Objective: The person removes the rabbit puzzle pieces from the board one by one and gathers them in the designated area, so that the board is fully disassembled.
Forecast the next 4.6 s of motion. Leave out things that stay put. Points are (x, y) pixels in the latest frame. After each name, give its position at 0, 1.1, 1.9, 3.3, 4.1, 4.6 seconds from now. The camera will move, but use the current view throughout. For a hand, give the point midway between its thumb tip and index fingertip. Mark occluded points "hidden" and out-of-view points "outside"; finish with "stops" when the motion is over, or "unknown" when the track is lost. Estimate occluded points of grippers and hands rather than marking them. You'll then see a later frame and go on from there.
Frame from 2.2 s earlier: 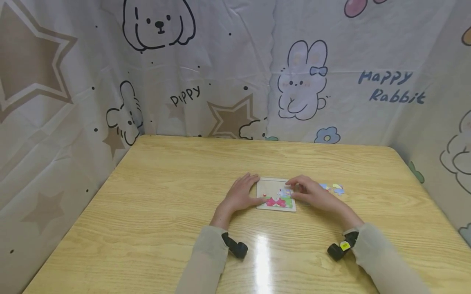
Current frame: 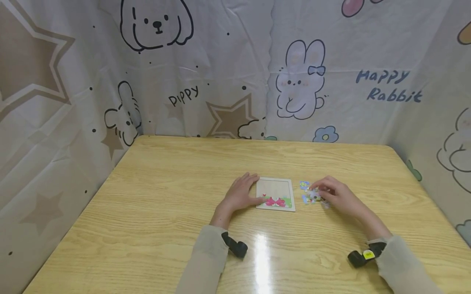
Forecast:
pale blue and white puzzle piece: (314, 195) (338, 200) stops
right hand: (312, 189) (336, 194) (336, 196) (269, 195) (265, 196) (266, 192)

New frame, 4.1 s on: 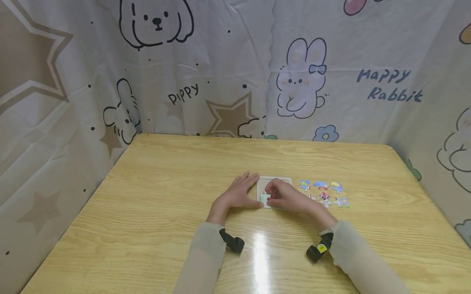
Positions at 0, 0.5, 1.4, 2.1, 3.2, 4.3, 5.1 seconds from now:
green corner puzzle piece with pink edge: (265, 198) (265, 198) (292, 203) (305, 210) (312, 215) stops
right hand: (265, 195) (266, 192) (292, 197) (305, 203) (308, 206) (274, 197) (276, 195)

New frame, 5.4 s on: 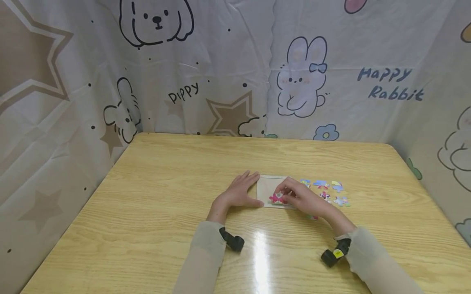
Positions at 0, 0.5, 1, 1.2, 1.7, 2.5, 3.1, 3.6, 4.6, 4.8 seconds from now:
bright pink and white puzzle piece: (278, 198) (278, 198) (283, 197) (290, 199) (307, 202) (327, 210) (330, 213) (330, 215) stops
right hand: (277, 193) (276, 194) (282, 194) (288, 195) (305, 199) (326, 205) (327, 208) (323, 207) (285, 196) (285, 196)

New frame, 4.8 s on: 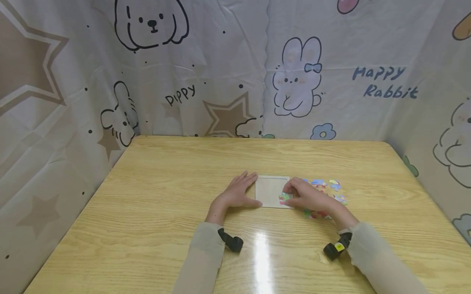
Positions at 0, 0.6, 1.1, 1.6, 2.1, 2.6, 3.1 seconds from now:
green corner puzzle piece with pink spot: (284, 198) (284, 198) (290, 199) (308, 200) (325, 205) (338, 209) (345, 211)
right hand: (283, 196) (285, 194) (292, 193) (308, 196) (325, 199) (338, 202) (344, 203)

